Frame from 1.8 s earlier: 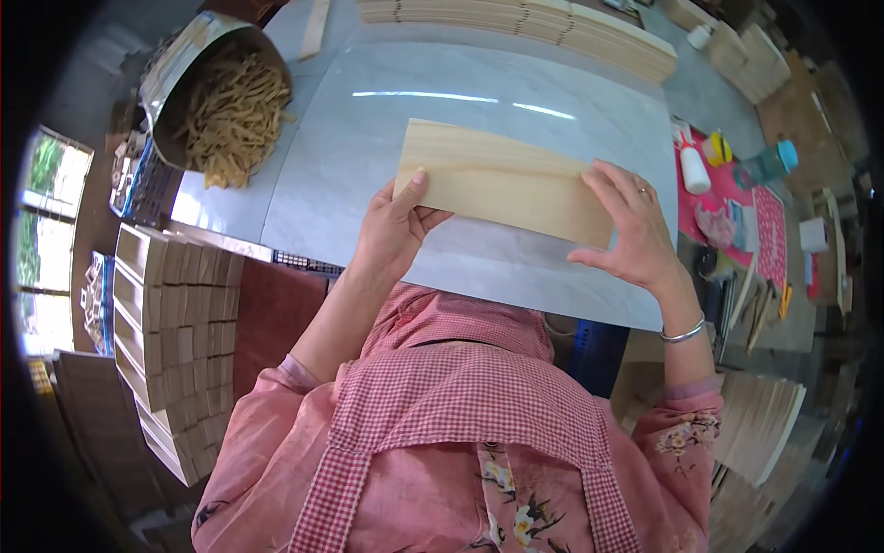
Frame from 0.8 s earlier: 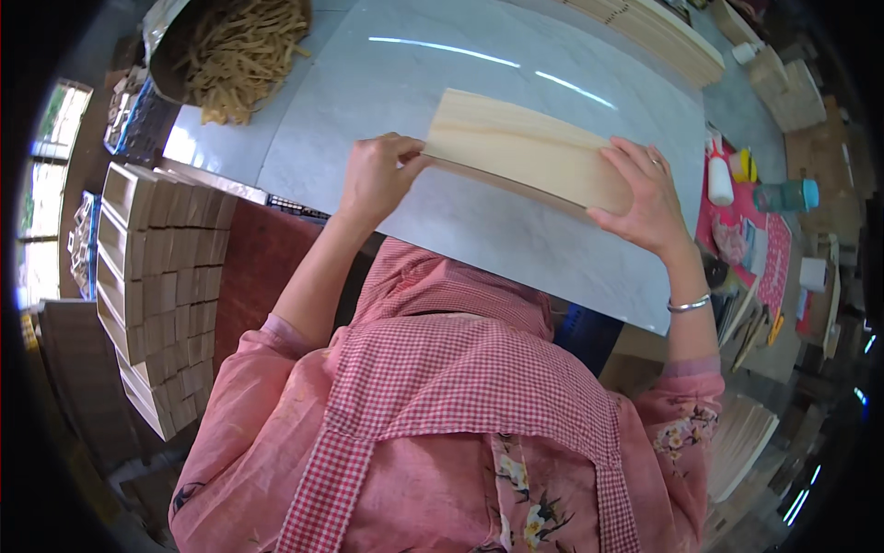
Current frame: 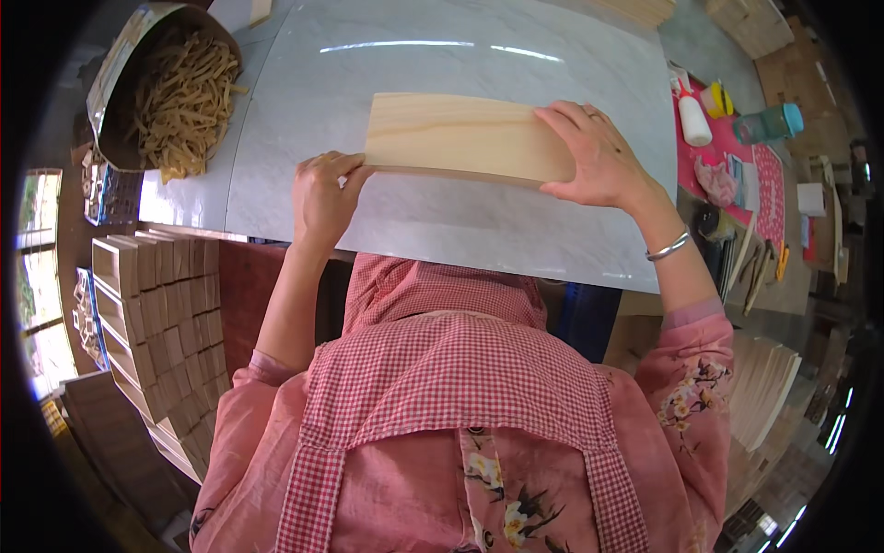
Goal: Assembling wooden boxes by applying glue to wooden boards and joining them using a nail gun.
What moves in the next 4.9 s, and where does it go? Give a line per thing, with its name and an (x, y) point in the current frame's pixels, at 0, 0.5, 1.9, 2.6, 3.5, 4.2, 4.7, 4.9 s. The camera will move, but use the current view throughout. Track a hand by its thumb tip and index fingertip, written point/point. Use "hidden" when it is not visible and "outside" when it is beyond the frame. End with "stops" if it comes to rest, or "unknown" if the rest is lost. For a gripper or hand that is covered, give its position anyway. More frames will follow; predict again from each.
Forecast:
flat wooden panel: (467, 135) (477, 135) (460, 136) (462, 131) (467, 134) (479, 128) (503, 122) (505, 122)
rectangular wooden box frame: (463, 176) (472, 173) (463, 155) (469, 151) (469, 153) (480, 159) (508, 153) (510, 152)
yellow pneumatic nail gun: (709, 235) (709, 235) (709, 235) (708, 235) (648, 172) (661, 174) (634, 172) (625, 161)
left hand: (367, 168)/(362, 159) (362, 169)/(358, 157) (535, 185)/(533, 149) (552, 157)/(534, 123) (562, 154)/(545, 125) (451, 166)/(444, 123) (452, 156)/(447, 123) (453, 154)/(448, 122)
right hand: (551, 176)/(544, 121) (594, 196)/(595, 194) (564, 135)/(567, 133) (699, 258)/(720, 250) (646, 197)/(655, 187) (650, 213)/(659, 214) (628, 206)/(640, 202) (622, 194)/(634, 188)

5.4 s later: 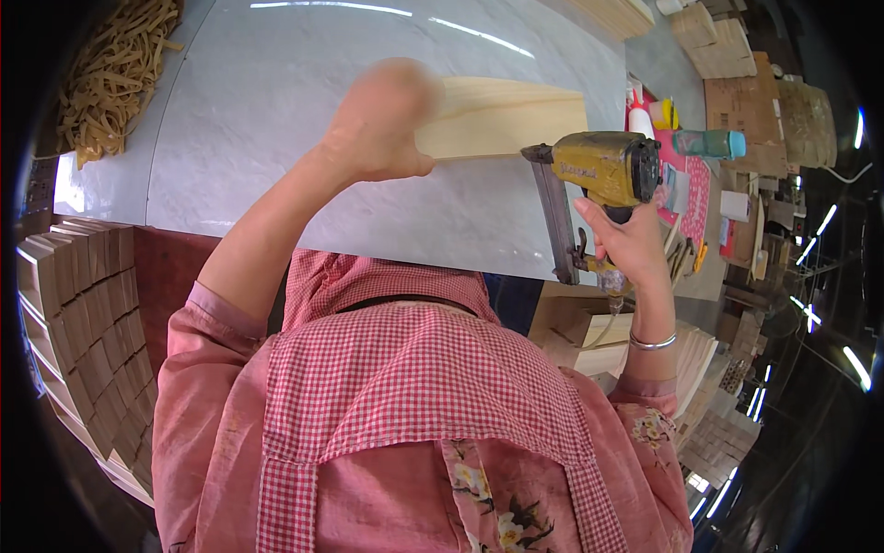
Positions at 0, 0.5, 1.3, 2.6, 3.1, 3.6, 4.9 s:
flat wooden panel: (481, 119) (476, 115) (476, 105) (385, 47) (387, 50) (389, 54) (396, 57)
rectangular wooden box frame: (481, 147) (471, 130) (466, 122) (370, 76) (370, 81) (374, 83) (383, 86)
yellow pneumatic nail gun: (598, 176) (567, 172) (508, 167) (552, 182) (514, 148) (521, 150) (532, 80)
left hand: (417, 146)/(416, 113) (403, 160)/(402, 118) (408, 161)/(406, 113) (313, 16)/outside (321, 13)/(280, 15) (323, 13)/(283, 16) (329, 14)/(292, 19)
right hand: (582, 205)/(590, 210) (557, 205)/(566, 197) (502, 209)/(517, 193) (538, 213)/(549, 197) (512, 185)/(526, 169) (510, 184)/(523, 167) (538, 121)/(553, 112)

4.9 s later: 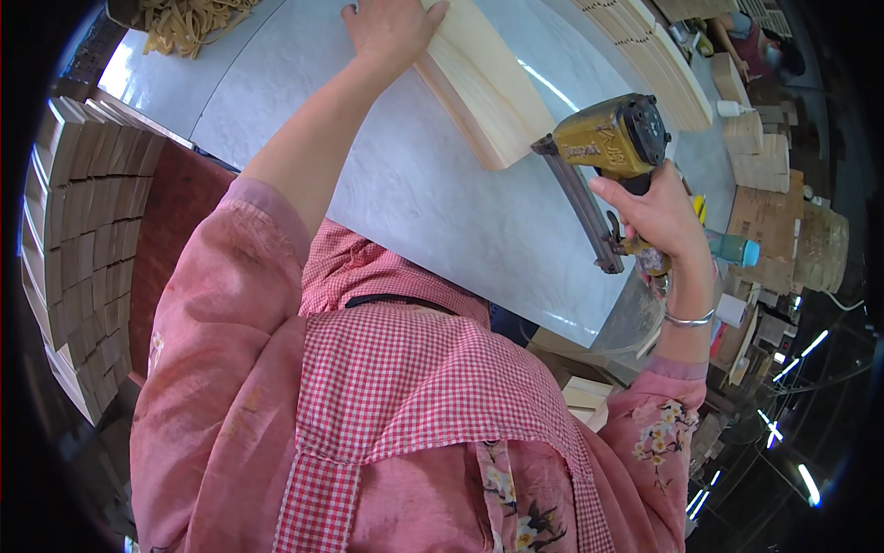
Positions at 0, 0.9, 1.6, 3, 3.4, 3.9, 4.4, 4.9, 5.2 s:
flat wooden panel: (483, 80) (484, 93) (484, 128) (535, 134) (521, 138) stops
rectangular wooden box frame: (463, 102) (478, 122) (483, 141) (528, 150) (509, 148) (512, 141) stops
yellow pneumatic nail gun: (608, 149) (627, 234) (635, 211) (622, 202) (622, 219) (567, 215) (572, 226) (572, 179) (575, 176)
left hand: (439, 16)/(401, 5) (506, 133)/(536, 76) (533, 162)/(534, 107) (496, 164)/(511, 97) (448, 190)/(446, 82) (446, 185)/(439, 93) (450, 179)/(434, 97) unknown
right hand: (596, 185)/(609, 181) (617, 262)/(624, 256) (626, 233)/(630, 237) (603, 230)/(609, 240) (589, 247)/(597, 248) (522, 250)/(535, 238) (518, 252)/(529, 241) (512, 205)/(527, 196) (513, 202)/(529, 195)

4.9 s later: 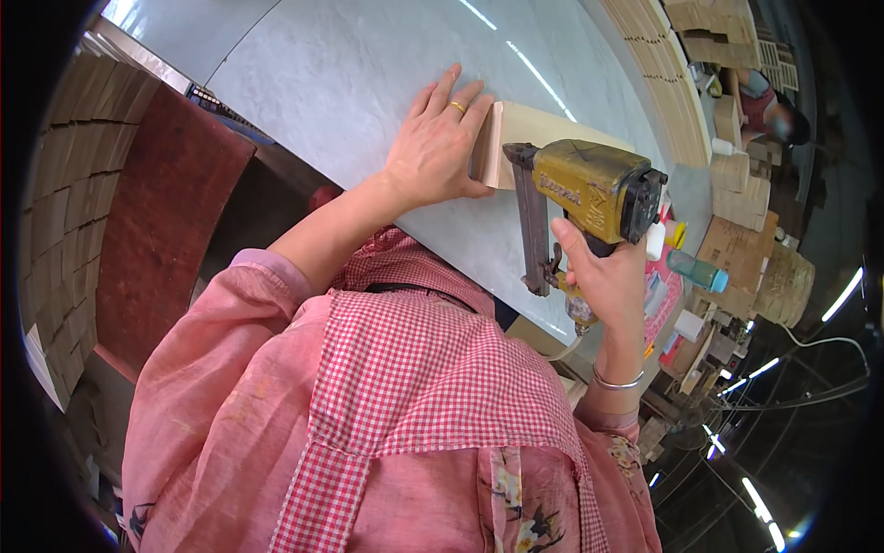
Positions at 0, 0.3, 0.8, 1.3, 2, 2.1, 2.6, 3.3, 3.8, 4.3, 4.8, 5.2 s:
flat wooden panel: (561, 151) (560, 149) (559, 147) (515, 178) (511, 152) (516, 154) (511, 152) (528, 162) (466, 135) (386, 45) hidden hidden
rectangular wooden box frame: (550, 154) (549, 152) (547, 150) (524, 177) (516, 151) (519, 153) (514, 151) (532, 161) (466, 135) (386, 45) hidden hidden
yellow pneumatic nail gun: (588, 196) (591, 190) (626, 229) (632, 311) (622, 322) stops
right hand: (560, 223)/(570, 215) (562, 221)/(572, 215) (596, 247)/(603, 251) (613, 329)/(632, 322) (592, 211)/(578, 210) (588, 196)/(572, 203) (579, 191)/(571, 203) (601, 228)/(571, 226) (579, 252)/(562, 244) (561, 207)/(547, 209) (546, 150)/(542, 149) (558, 182)/(559, 180)

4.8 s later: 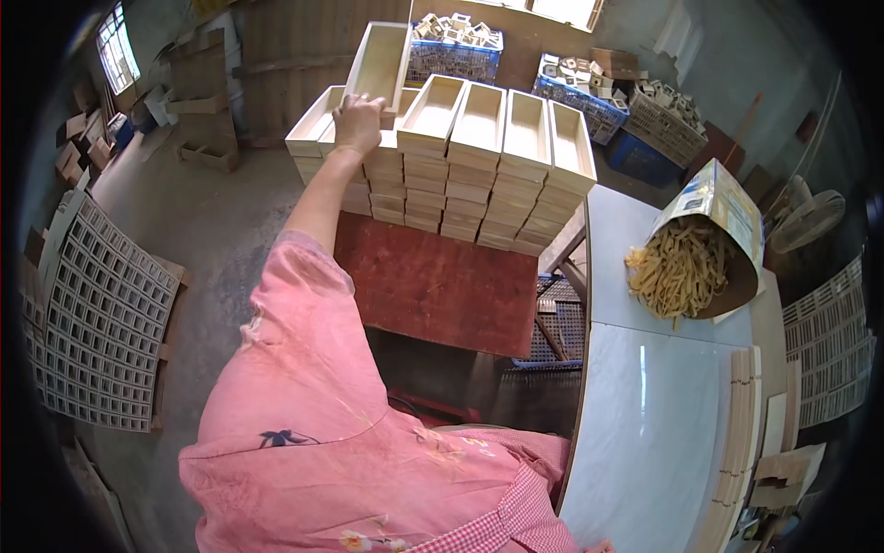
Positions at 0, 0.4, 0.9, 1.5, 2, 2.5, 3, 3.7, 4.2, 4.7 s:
flat wooden panel: (378, 72) (407, 103) hidden hidden hidden hidden hidden hidden hidden hidden
rectangular wooden box frame: (378, 72) (407, 103) hidden hidden hidden hidden hidden hidden hidden hidden
pink cloth rag: outside outside outside outside (659, 523) (711, 360) (615, 360) (699, 352) (650, 351) (598, 453)
left hand: (370, 120)/(383, 107) (379, 140)/(389, 134) (376, 121)/(385, 103) (471, 224)/(449, 243) (652, 324)/(667, 313) (661, 317)/(670, 309) (659, 316)/(666, 309) (655, 313)/(663, 306) (647, 296)/(655, 291) (652, 292)/(659, 286)
right hand: (619, 515)/(615, 516) (606, 538)/(606, 539) (587, 536)/(587, 539) outside (644, 522)/(657, 510) (695, 354)/(706, 346) (587, 375)/(597, 356) (685, 350)/(691, 344) (629, 336)/(642, 336) (562, 439)/(584, 429)

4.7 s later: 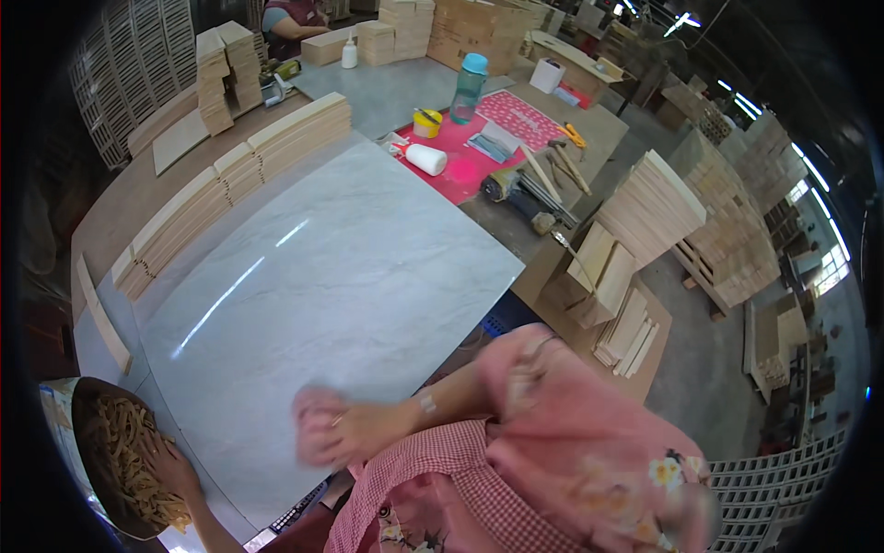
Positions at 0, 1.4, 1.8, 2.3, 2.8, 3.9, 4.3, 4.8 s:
pink cloth rag: (318, 418) (350, 347) (392, 258) (469, 142) (468, 166) (468, 166) hidden hidden
left hand: (165, 447)/(154, 438) (282, 354)/(274, 330) (281, 399)/(281, 393) (313, 398)/(310, 392) (326, 377)/(326, 372) (346, 415)/(332, 400) (196, 338)/(171, 298) (164, 257)/(157, 236)
right hand: (345, 466)/(319, 460) (353, 402)/(324, 373) (382, 289)/(366, 268) (464, 142)/(471, 145) (554, 196)/(557, 187) (402, 202)/(391, 178) (312, 147)/(289, 120) (300, 144)/(280, 131)

